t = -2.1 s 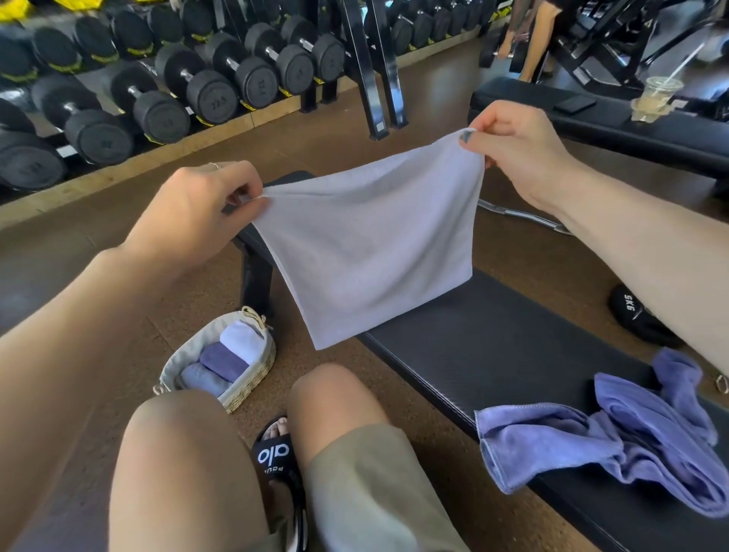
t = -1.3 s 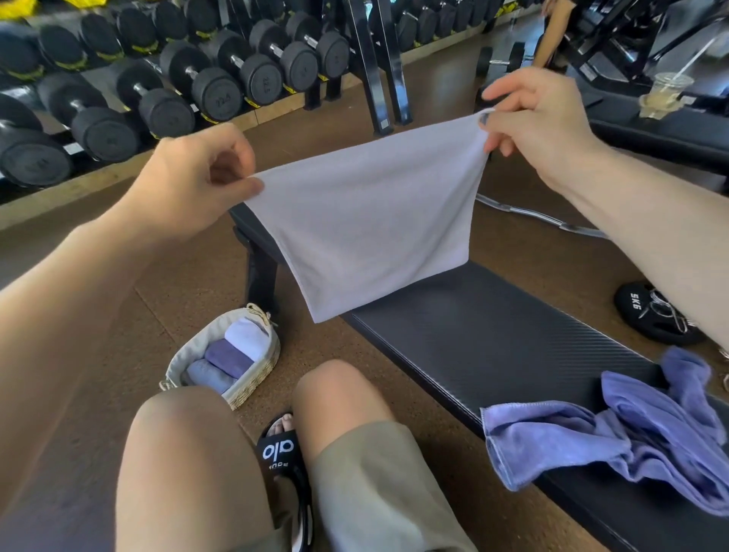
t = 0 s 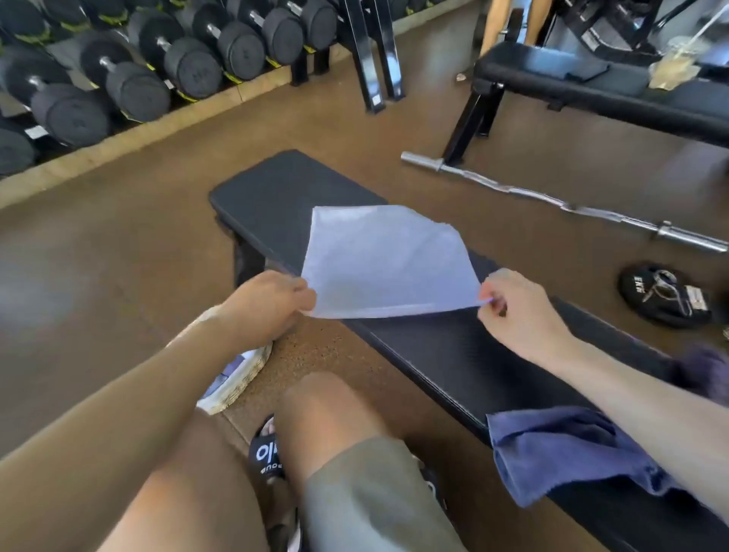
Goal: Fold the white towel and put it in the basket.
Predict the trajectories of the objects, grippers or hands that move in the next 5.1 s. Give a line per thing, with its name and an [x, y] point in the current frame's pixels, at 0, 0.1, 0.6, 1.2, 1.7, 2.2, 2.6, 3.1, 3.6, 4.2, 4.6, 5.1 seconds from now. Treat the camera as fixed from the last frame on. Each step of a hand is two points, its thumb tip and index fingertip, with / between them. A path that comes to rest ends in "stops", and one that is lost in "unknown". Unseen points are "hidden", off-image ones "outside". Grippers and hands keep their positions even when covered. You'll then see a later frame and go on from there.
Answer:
white towel: [387, 262] [387, 270] [388, 277] [391, 281] [399, 278] [399, 265] [399, 281] [408, 294] [412, 297] [420, 301] [413, 286] [417, 292]
left hand: [286, 312]/[293, 311] [289, 318]/[295, 319] [322, 287]/[333, 273] [339, 238]/[333, 219] [394, 268]/[388, 238] [394, 268]/[388, 239] [390, 266]/[383, 237] [352, 287]/[319, 297] [338, 279]/[335, 290] [398, 267]/[385, 241] [493, 360]/[466, 340] [464, 363]/[463, 340]
right hand: [492, 310]/[488, 309] [490, 329]/[489, 330] [448, 278]/[446, 277] [442, 253]/[456, 231] [444, 273]/[476, 245] [419, 252]/[426, 251] [442, 271]/[450, 265] [471, 294]/[475, 290] [499, 308]/[505, 310] [512, 276]/[542, 272] [527, 276]/[530, 278] [549, 257]/[545, 246]

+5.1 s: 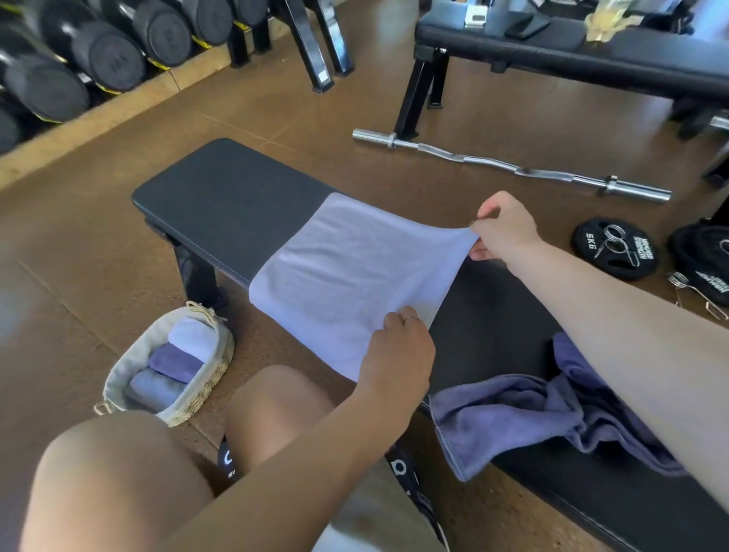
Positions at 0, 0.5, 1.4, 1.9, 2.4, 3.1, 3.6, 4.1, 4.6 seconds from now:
white towel: [355, 279] [371, 272] [342, 259] [343, 262] [334, 265] [341, 274] [337, 262] [338, 257] [344, 251]
left hand: [405, 347]/[404, 323] [398, 343]/[392, 348] [266, 255]/[279, 273] [276, 280]/[267, 271] [254, 267]/[257, 271] [322, 263]/[316, 245] [322, 285]/[304, 250] [326, 287]/[304, 250] [287, 276]/[288, 263]
right hand: [485, 229]/[481, 217] [509, 254]/[504, 247] [377, 178]/[381, 179] [372, 197]/[379, 202] [377, 189]/[385, 195] [330, 219]/[326, 202] [362, 222]/[360, 204] [369, 227]/[363, 210] [346, 301]/[337, 292]

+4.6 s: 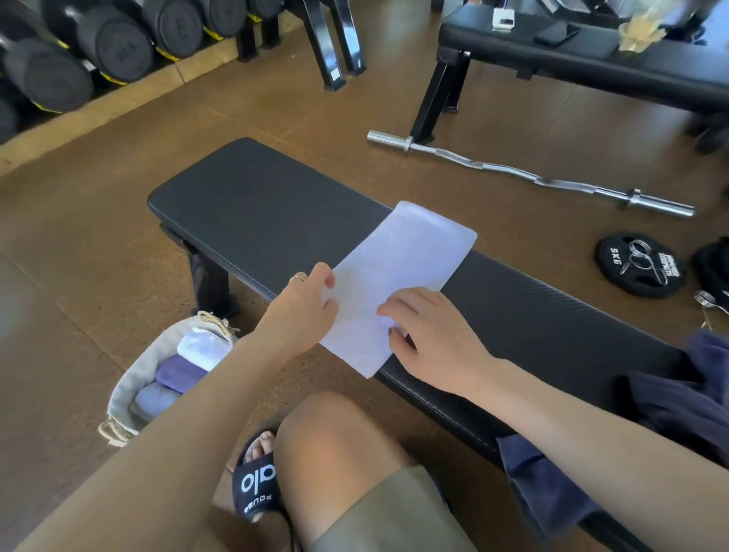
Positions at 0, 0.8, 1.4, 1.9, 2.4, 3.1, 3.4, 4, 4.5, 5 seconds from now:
white towel: [393, 271] [404, 308] [407, 295] [407, 297] [407, 289] [406, 289] [406, 291] [405, 288] [406, 287] [404, 278]
left hand: [328, 296]/[328, 282] [361, 357]/[358, 345] [364, 360]/[378, 350] [368, 365]/[372, 352] [363, 322]/[332, 339] [364, 318]/[336, 340] [367, 320]/[347, 319] [362, 352]/[379, 345] [354, 353]/[376, 335] [361, 311]/[369, 304]
right hand: [397, 327]/[384, 316] [428, 402]/[414, 369] [429, 361]/[422, 346] [442, 368]/[431, 353] [441, 328]/[453, 348] [447, 327]/[453, 345] [447, 331]/[464, 336] [441, 346]/[440, 345] [448, 333]/[442, 327] [442, 319]/[451, 305]

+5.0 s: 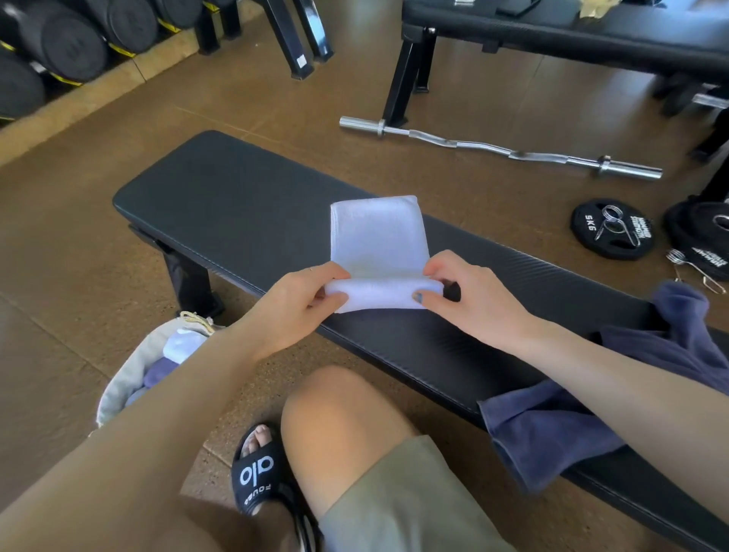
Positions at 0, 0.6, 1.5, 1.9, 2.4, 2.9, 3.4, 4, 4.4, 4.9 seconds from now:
white towel: [379, 256] [379, 251] [379, 243] [382, 254] [378, 254] [370, 251] [378, 247] [377, 245] [366, 237] [356, 262]
left hand: [339, 293]/[346, 285] [343, 268]/[338, 268] [345, 315]/[365, 284] [346, 309]/[368, 290] [354, 266]/[354, 250] [346, 250]/[339, 258] [334, 271]/[350, 264] [342, 268]/[350, 238] [329, 242]/[331, 251] [320, 254]/[316, 267]
right hand: [419, 294]/[427, 279] [418, 256]/[434, 263] [430, 291]/[413, 276] [427, 285]/[413, 273] [413, 266]/[417, 259] [402, 239]/[422, 252] [413, 249]/[403, 246] [411, 253]/[398, 250] [388, 220]/[395, 224] [379, 250]/[399, 259]

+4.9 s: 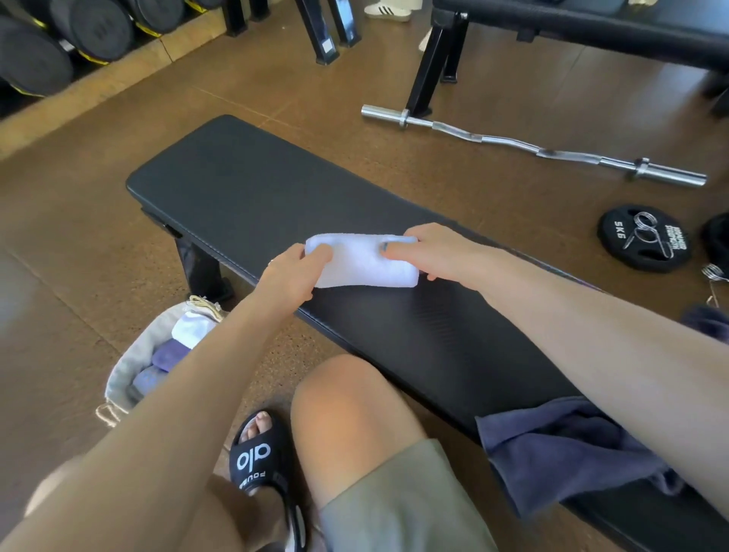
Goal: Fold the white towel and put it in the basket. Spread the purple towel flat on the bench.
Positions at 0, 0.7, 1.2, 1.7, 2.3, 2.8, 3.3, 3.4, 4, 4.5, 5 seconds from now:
white towel: [360, 261] [210, 322] [87, 315] [166, 331] [173, 334] [180, 342] [183, 352] stops
large purple towel: [581, 453] [581, 453] [581, 453] [581, 453] [581, 453] [581, 453] [581, 453] [581, 453] outside [703, 453] [584, 321]
left hand: [323, 250]/[320, 262] [213, 284]/[187, 291] [118, 297]/[122, 308] [171, 315]/[178, 331] [178, 330]/[162, 350] [172, 319]/[150, 323] [155, 218]/[173, 216] [213, 206]/[231, 207] [672, 500]/[635, 441] [571, 269]/[566, 273] [448, 160]/[439, 163]
right hand: [385, 249]/[405, 260] [240, 313]/[262, 330] [120, 340]/[114, 307] [182, 342]/[173, 324] [190, 353]/[182, 335] [183, 348]/[178, 323] [204, 239]/[192, 230] [278, 213]/[265, 202] [656, 403]/[621, 400] [629, 379]/[659, 360] [601, 273]/[637, 276]

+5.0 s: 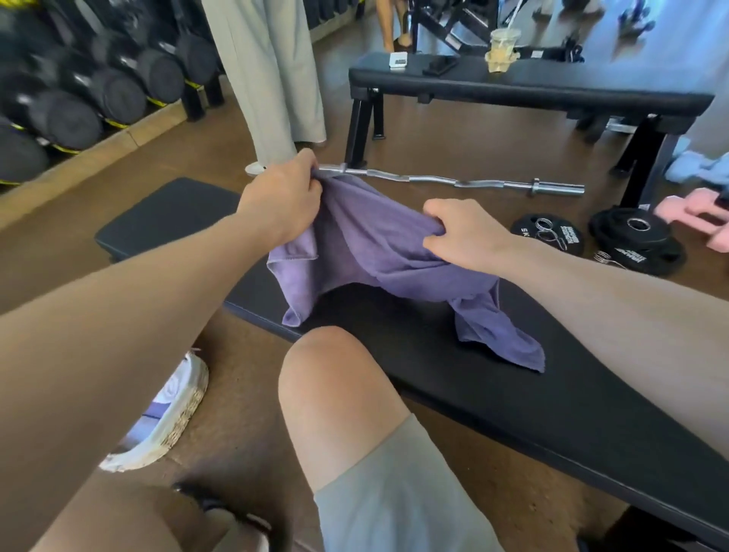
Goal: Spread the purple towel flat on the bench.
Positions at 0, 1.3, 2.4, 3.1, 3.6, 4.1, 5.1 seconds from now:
large purple towel: [393, 253] [306, 261] [319, 275] [330, 286] [332, 296] [319, 302] [303, 288]
left hand: [312, 175]/[310, 179] [179, 296]/[192, 296] [367, 338]/[358, 290] [400, 395]/[416, 375] [411, 419]/[414, 417] [262, 286]/[246, 261] [211, 258]/[181, 243]
right hand: [433, 238]/[445, 232] [363, 325]/[360, 316] [385, 300]/[381, 278] [395, 291]/[388, 268] [393, 288]/[387, 268] [332, 282]/[330, 263] [249, 225]/[242, 213]

